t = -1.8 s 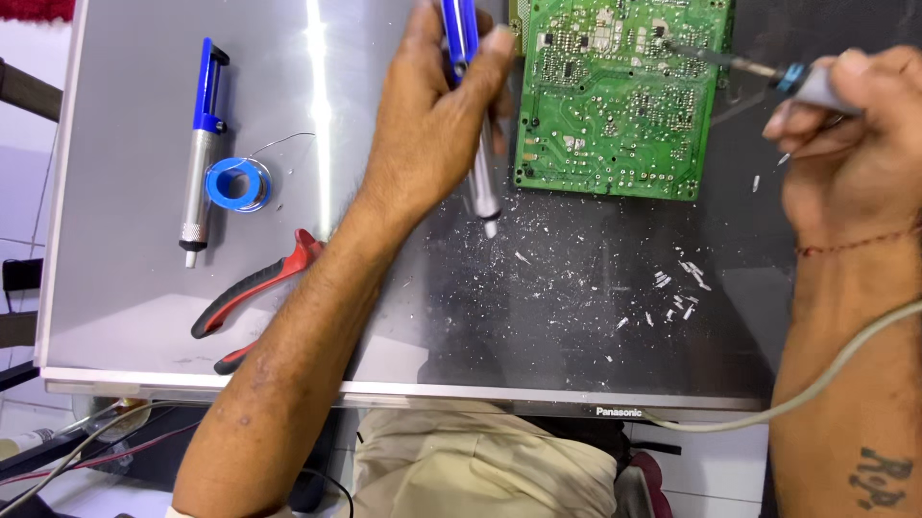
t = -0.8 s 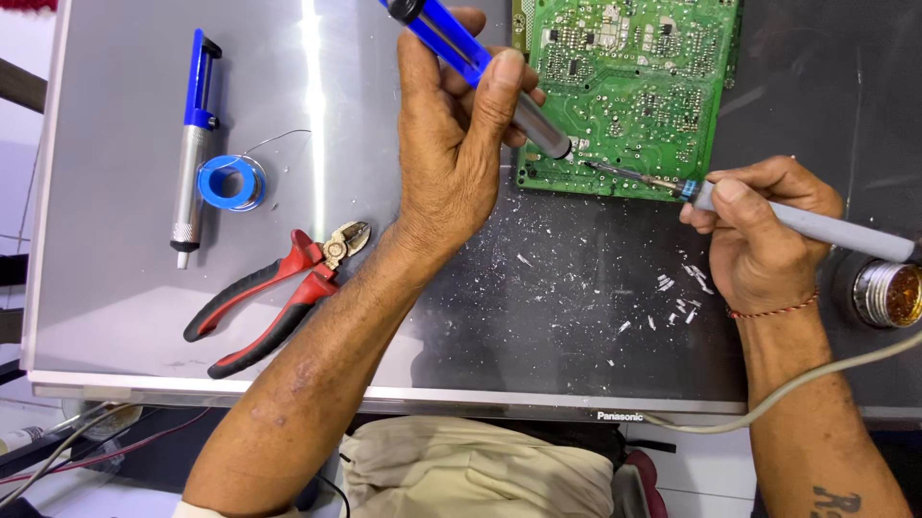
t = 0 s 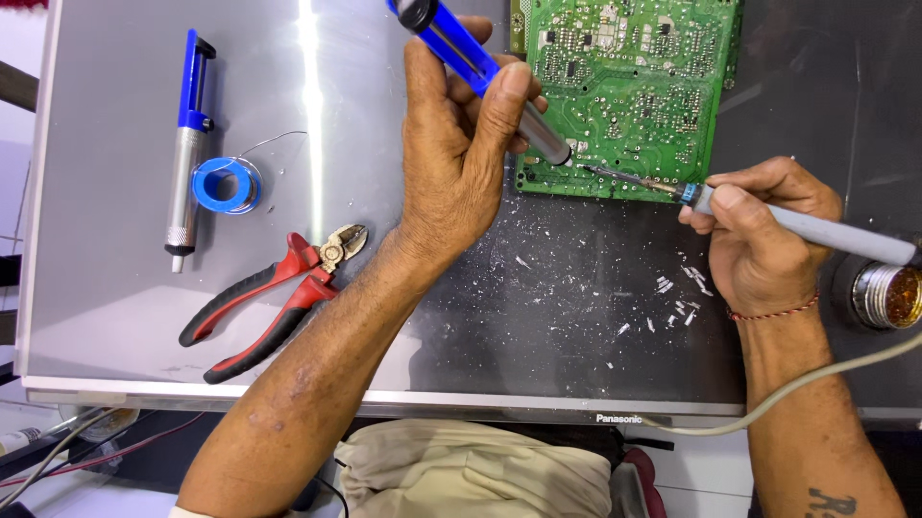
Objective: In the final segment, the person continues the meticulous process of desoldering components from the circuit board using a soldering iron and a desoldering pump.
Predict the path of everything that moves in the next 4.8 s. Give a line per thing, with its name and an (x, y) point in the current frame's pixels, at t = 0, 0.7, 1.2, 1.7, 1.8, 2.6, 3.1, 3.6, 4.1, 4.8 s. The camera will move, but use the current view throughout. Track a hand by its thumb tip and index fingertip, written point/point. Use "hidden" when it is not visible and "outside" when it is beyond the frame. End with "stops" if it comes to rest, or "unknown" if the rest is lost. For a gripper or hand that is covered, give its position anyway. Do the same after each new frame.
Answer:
blue and silver desoldering pump: (496, 86) (491, 83) (473, 80) (497, 62) (479, 59) (466, 79) (486, 41) (539, 64) (552, 79) (549, 80)
left hand: (515, 74)/(489, 39) (504, 66)/(478, 31) outside/(499, 69) outside/(519, 37) (451, 0)/(498, 30) (446, 15)/(483, 49) outside (572, 31)/outside (592, 49)/(562, 15) (582, 49)/outside

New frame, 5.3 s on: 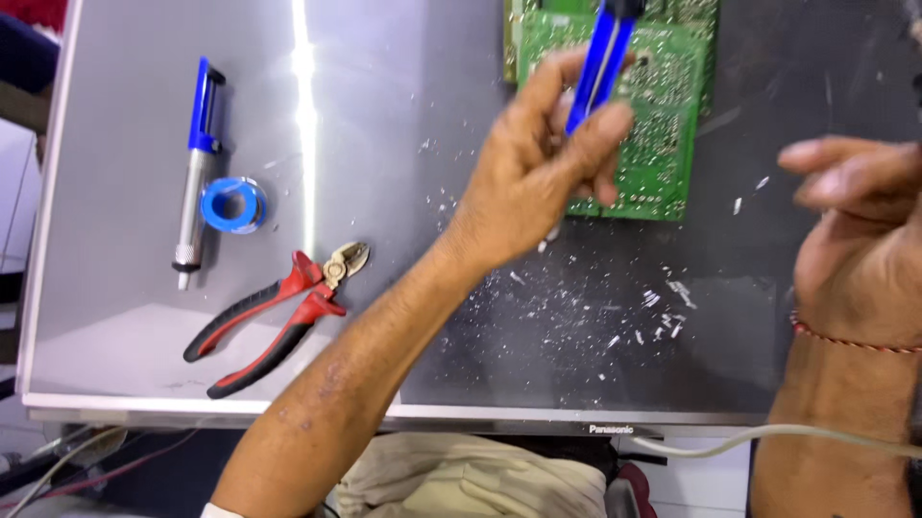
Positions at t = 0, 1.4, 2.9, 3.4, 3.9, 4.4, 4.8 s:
blue and silver desoldering pump: (578, 132) (674, 152) (523, 76) (493, 45) (491, 74) (506, 86) (529, 98)
grey soldering iron: hidden (800, 81) (671, 217) (758, 270) (776, 197) (726, 215) (720, 215)
left hand: (616, 118)/(623, 70) (667, 186)/(688, 137) (534, 73)/(558, 82) (509, 41)/(531, 43) (505, 38)/(514, 38) (518, 58)/(511, 41) (546, 81)/(538, 46)
right hand: outside/(850, 202) (725, 132)/(762, 9) (595, 210)/(649, 180) (716, 268)/(745, 219) (783, 184)/(769, 177) (732, 199)/(732, 201) (725, 200)/(726, 201)

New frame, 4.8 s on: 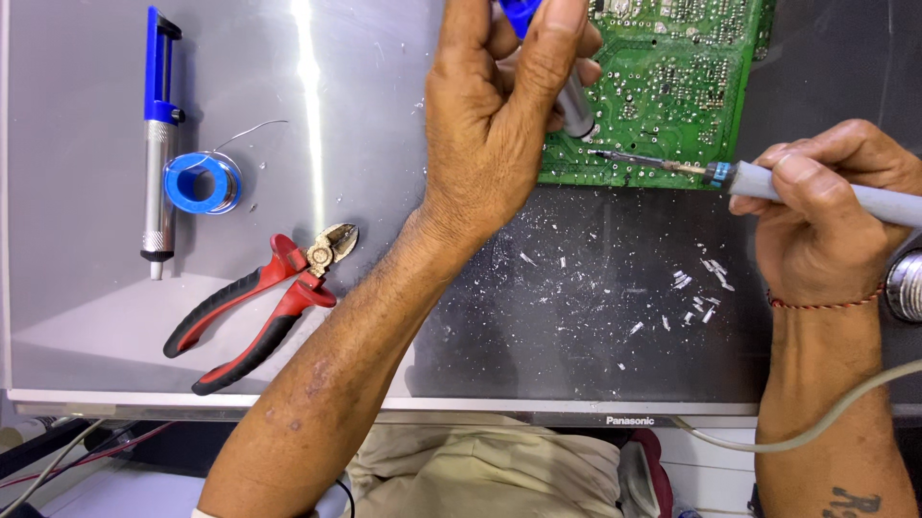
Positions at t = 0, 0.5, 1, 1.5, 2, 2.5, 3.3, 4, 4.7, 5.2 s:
blue and silver desoldering pump: (540, 46) (548, 56) (549, 58) (553, 60) (555, 56) (511, 37) (590, 4) (593, 55) (596, 65) (593, 67)
left hand: (563, 21)/outside (578, 27)/outside (584, 38)/outside (588, 35)/outside (589, 35)/outside outside outside (631, 34)/outside (633, 49)/(625, 8) (631, 47)/(621, 9)
right hand: (782, 167)/(784, 167) (783, 170)/(780, 166) (780, 170)/(784, 171) (781, 170)/(782, 171) (785, 166)/(785, 169) (783, 168)/(780, 163) (768, 166)/(765, 164) (779, 168)/(779, 165) stops

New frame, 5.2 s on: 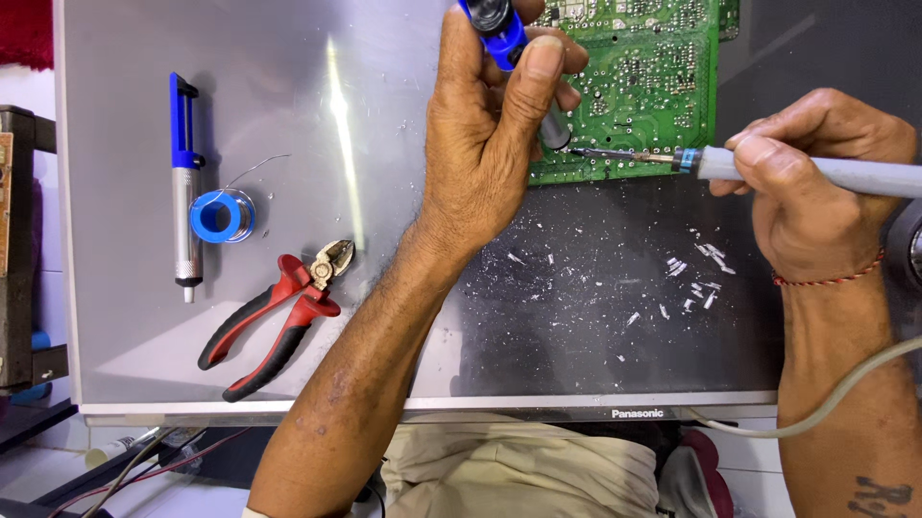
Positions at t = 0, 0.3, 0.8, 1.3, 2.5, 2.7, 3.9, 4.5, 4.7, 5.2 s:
blue and silver desoldering pump: (519, 72) (518, 70) (517, 75) (426, 42) (463, 56) (459, 55) (467, 63) (436, 58) (402, 104) (408, 119)
grey soldering iron: (745, 165) (746, 165) (764, 163) (749, 163) (739, 169) stops
left hand: (542, 50)/(539, 17) (543, 48)/(539, 12) (545, 63)/(544, 44) (415, 15)/outside (478, 25)/outside (474, 24)/(474, 2) (479, 34)/(478, 24) (407, 14)/(451, 22) (320, 44)/(440, 106) (318, 37)/(435, 119)
right hand: (743, 144)/(750, 143) (744, 141)/(751, 145) (762, 148)/(771, 137) (750, 146)/(755, 141) (737, 151)/(749, 148) (740, 150)/(747, 148) (740, 156)/(760, 158) (736, 159)/(750, 153) stops

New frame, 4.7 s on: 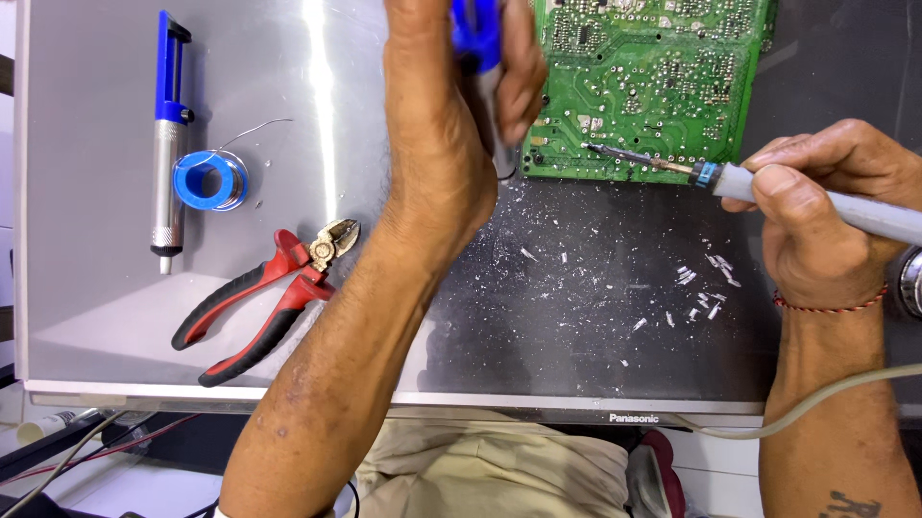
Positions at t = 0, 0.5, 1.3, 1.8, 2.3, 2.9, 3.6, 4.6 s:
blue and silver desoldering pump: (483, 72) (478, 92) (531, 51) (525, 42) (459, 74) (491, 73) (532, 58) (537, 63)
left hand: outside/(509, 82) outside/(498, 96) (554, 10)/outside outside outside/(504, 51) outside/(506, 52) (568, 26)/(530, 10) (574, 29)/(541, 11)

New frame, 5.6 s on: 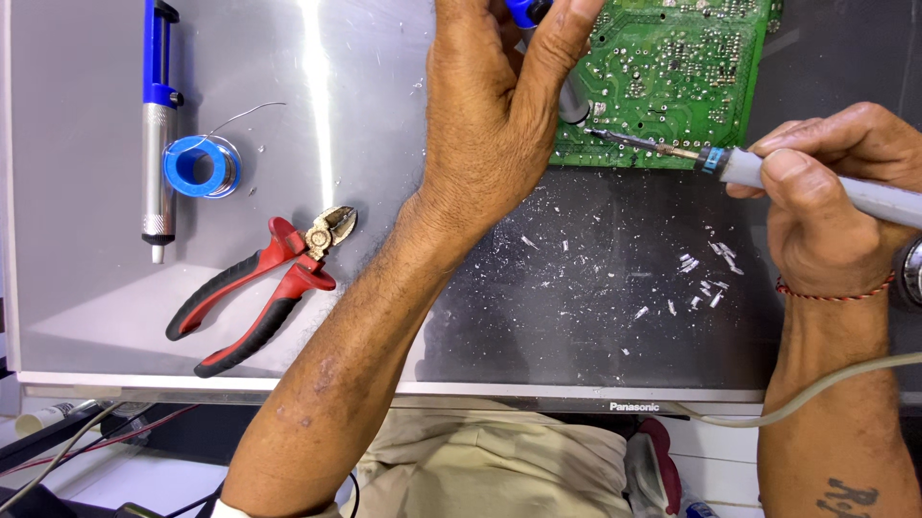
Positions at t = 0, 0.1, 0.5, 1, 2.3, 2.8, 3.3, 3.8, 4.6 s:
blue and silver desoldering pump: (542, 39) (539, 38) (543, 40) (541, 36) (525, 39) stops
grey soldering iron: (768, 173) (768, 173) (768, 172) (784, 171) (751, 171) stops
left hand: (581, 2)/outside (579, 2)/outside (582, 4)/outside (581, 2)/outside outside/(533, 6) outside/(531, 7) outside/(530, 12) outside outside
right hand: (777, 158)/(784, 155) (777, 159)/(786, 155) (779, 158)/(787, 157) (796, 154)/(798, 152) (754, 156)/(761, 152) stops

